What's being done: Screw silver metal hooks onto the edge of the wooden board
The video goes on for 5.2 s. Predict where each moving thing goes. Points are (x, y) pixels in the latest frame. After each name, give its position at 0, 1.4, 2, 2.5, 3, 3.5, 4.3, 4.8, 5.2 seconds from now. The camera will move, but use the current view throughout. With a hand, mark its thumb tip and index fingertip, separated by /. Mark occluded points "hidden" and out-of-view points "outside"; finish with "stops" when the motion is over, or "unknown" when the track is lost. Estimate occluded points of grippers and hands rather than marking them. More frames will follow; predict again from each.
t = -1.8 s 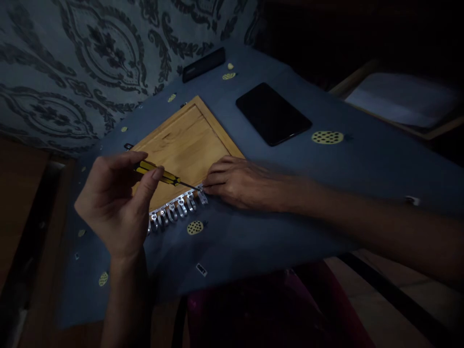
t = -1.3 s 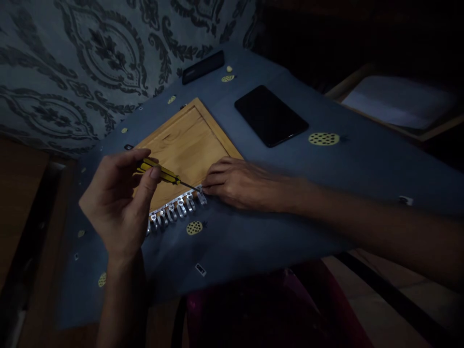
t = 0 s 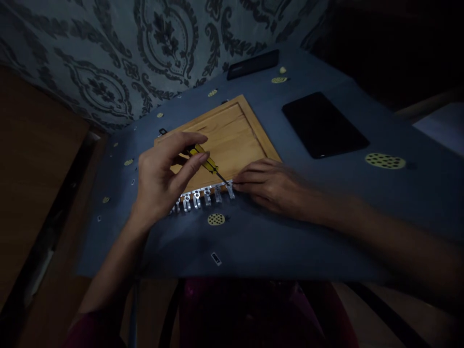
yellow and black screwdriver: (205, 161) (218, 162) (216, 162) (231, 166) (243, 171) (217, 169) (219, 169) (221, 168) (217, 167)
left hand: (208, 155)/(211, 142) (222, 160)/(227, 145) (219, 154)/(221, 138) (217, 90)/(216, 152) (244, 87)/(213, 161) (189, 102)/(193, 159) (191, 101)/(192, 163) (207, 102)/(206, 161) (220, 119)/(213, 140)

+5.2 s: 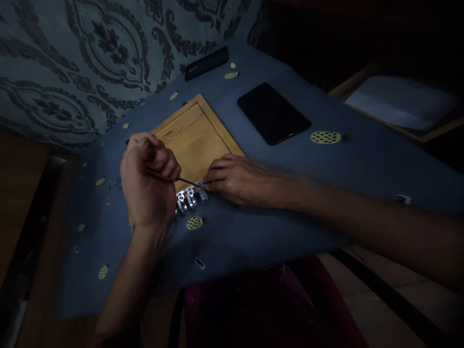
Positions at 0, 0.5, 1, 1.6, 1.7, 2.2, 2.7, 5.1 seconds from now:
yellow and black screwdriver: (166, 176) (171, 170) (176, 175) (174, 176) (174, 176) (169, 173) (176, 178) (170, 185)
left hand: (156, 129)/(155, 151) (145, 97)/(171, 141) (150, 94)/(174, 142) (138, 101)/(165, 145) (134, 97)/(168, 145) (138, 94)/(179, 146) (179, 120)/(181, 136) (149, 136)/(165, 170)

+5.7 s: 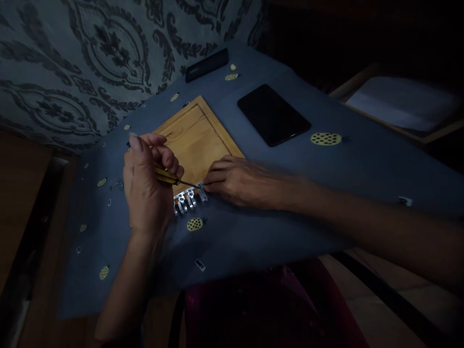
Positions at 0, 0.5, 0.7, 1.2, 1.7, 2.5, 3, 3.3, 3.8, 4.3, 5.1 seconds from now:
yellow and black screwdriver: (164, 175) (172, 177) (167, 174) (175, 174) (174, 176) (162, 173) stops
left hand: (130, 111)/(167, 145) (140, 105)/(181, 151) (117, 105)/(169, 147) (144, 99)/(187, 155) (126, 98)/(174, 149) (109, 106)/(160, 156) (127, 112)/(162, 163) (127, 113)/(161, 162) (125, 112)/(160, 162) (121, 131)/(153, 159) (121, 116)/(149, 161)

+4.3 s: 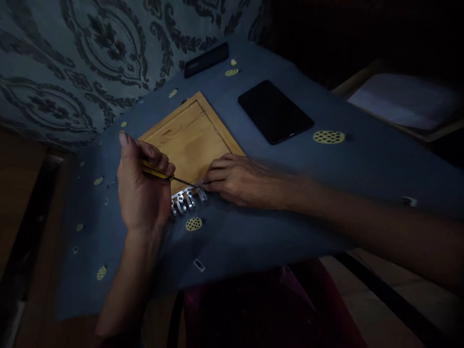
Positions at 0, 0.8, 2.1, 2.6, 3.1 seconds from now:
yellow and black screwdriver: (158, 173) (158, 173) (168, 179) (166, 178) (173, 181)
left hand: (115, 127)/(150, 157) (113, 111)/(145, 159) (168, 129)/(163, 172) (166, 138)/(159, 147) (157, 116)/(175, 153)

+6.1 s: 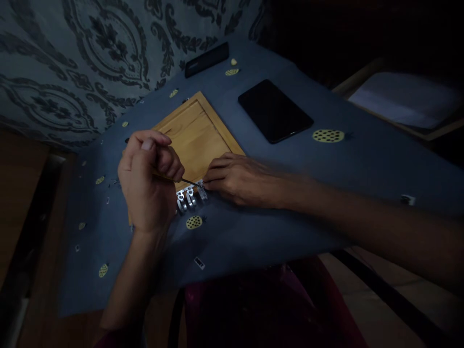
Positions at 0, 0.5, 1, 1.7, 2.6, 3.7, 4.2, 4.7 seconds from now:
yellow and black screwdriver: (167, 176) (177, 177) (165, 171) (166, 176) (162, 200) hidden hidden hidden
left hand: (156, 128)/(166, 148) (156, 101)/(180, 142) (118, 113)/(154, 144) (118, 127)/(155, 152) (117, 114)/(159, 151) (106, 142)/(173, 161) (115, 122)/(163, 147) (125, 122)/(168, 151)

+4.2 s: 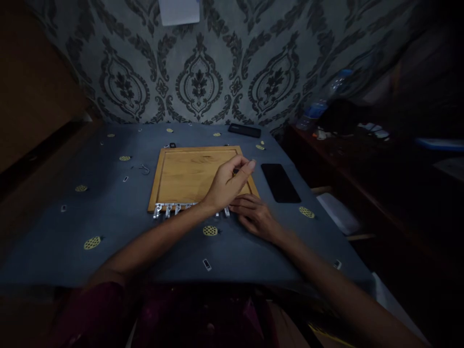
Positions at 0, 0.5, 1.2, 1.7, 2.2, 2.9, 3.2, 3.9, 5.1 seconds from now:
yellow and black screwdriver: hidden hidden (243, 182) (252, 188) (251, 188) (251, 188) (252, 189) (246, 185) (246, 182)
left hand: (264, 156)/(250, 172) (260, 156)/(250, 176) (261, 143)/(246, 164) (264, 145)/(251, 168) (260, 144)/(250, 169) (266, 148)/(249, 170) (262, 145)/(250, 172) (261, 156)/(256, 170) (257, 137)/(254, 168)

